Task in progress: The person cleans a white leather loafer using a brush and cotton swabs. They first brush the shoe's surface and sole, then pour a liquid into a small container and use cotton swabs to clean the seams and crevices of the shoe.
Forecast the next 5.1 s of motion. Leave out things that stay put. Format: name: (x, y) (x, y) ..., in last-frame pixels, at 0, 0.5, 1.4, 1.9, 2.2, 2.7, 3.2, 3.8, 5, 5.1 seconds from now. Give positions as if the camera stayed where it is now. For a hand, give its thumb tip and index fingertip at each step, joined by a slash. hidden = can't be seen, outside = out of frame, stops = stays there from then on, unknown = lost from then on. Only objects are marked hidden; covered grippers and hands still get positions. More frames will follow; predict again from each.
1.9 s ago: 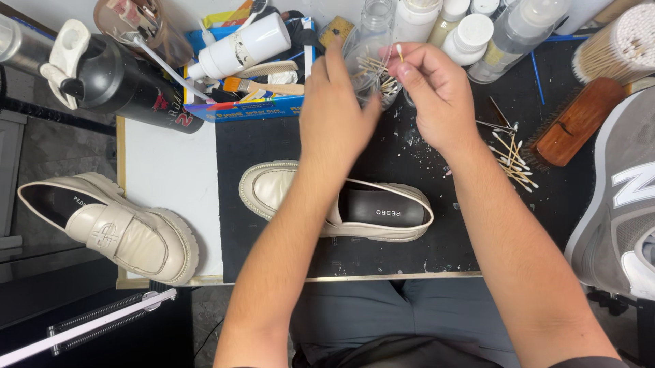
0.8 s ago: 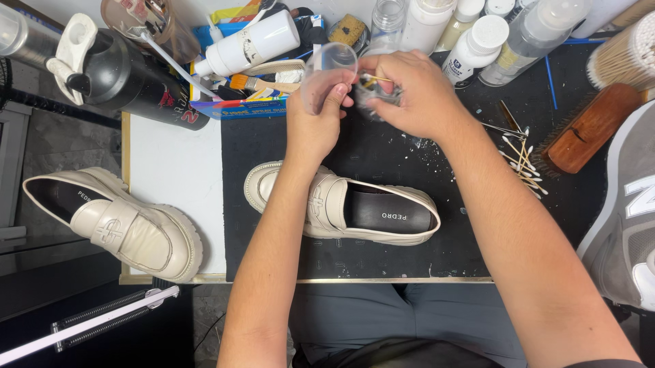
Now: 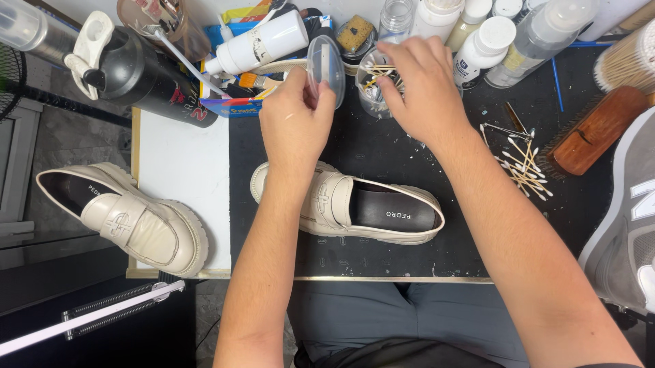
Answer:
clear round plastic lid: (325, 72) (333, 46) (337, 53) (347, 67) stops
wooden cotton swab: hidden hidden hidden hidden (524, 190) (467, 112) (455, 100) (464, 168) (443, 192) (442, 195)
left hand: (324, 85)/(310, 97) (340, 62)/(329, 70) (351, 63)/(324, 66) (380, 187)/(374, 183) (406, 226)/(400, 220) (406, 227)/(394, 231) (405, 230)/(393, 232) (446, 210)/(416, 217) (442, 176)/(425, 180) (441, 176)/(424, 183)
right hand: (382, 80)/(383, 56) (396, 106)/(402, 81) (397, 113)/(402, 104) (505, 141)/(509, 133) (525, 194)/(534, 191) (476, 126)/(482, 124) (472, 107)/(474, 104) (468, 186)/(472, 186) (444, 208)/(443, 193) (445, 212)/(443, 200)

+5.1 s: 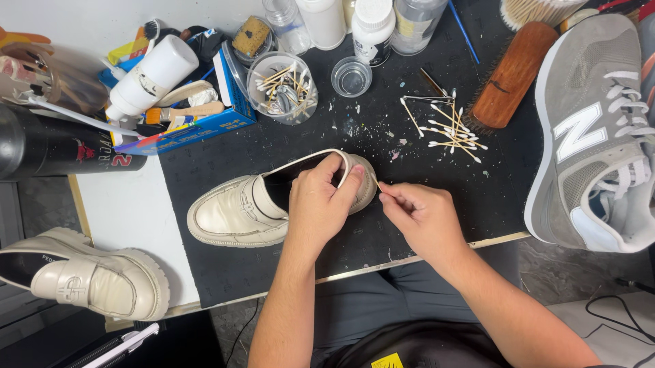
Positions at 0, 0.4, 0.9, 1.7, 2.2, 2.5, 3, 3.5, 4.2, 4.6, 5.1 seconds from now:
cream leather loafer: (279, 201) (279, 202) (278, 201) (278, 203) (277, 202) (279, 219) stops
wooden cotton swab: (378, 182) (376, 186) (376, 182) (376, 183) (376, 178) (387, 197) (384, 190) (376, 184) (376, 185) (384, 187) (376, 184)
left hand: (360, 167)/(350, 176) (359, 168)/(348, 179) (360, 167)/(349, 176) (361, 168)/(348, 180) (362, 169)/(349, 180) (379, 217)/(367, 211) (385, 224)/(371, 216) stops
right hand: (383, 199)/(380, 187) (381, 197)/(381, 192) (381, 194)/(381, 190) (380, 194)/(381, 188) (382, 190)/(381, 182) (399, 205)/(392, 192) (392, 196)/(388, 187) (389, 190)/(382, 181) (388, 189)/(382, 181) (393, 190)/(388, 181) (387, 188)/(381, 180)

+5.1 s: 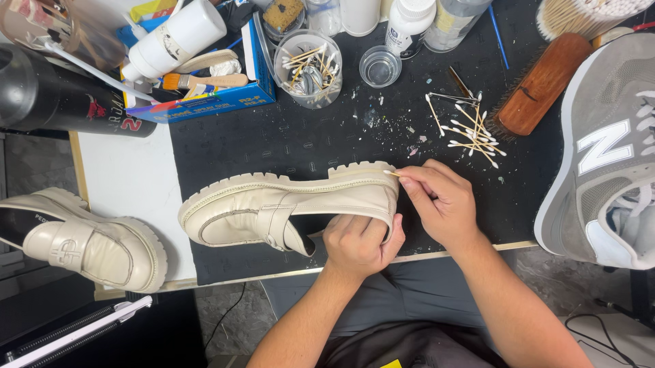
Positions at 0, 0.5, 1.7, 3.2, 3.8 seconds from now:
cream leather loafer: (290, 206) (291, 205) (290, 210) (295, 216) (308, 191)
wooden cotton swab: (395, 175) (401, 178) (402, 180) (408, 174) (417, 167)
left hand: (398, 214)/(389, 205) (399, 213)/(389, 209) (401, 217)/(392, 208) (403, 235)/(396, 224) (315, 279)/(297, 272)
right hand: (406, 180)/(402, 171) (412, 185)/(408, 174) (416, 189)/(409, 173) (421, 178)/(415, 170) (418, 173)/(421, 163)

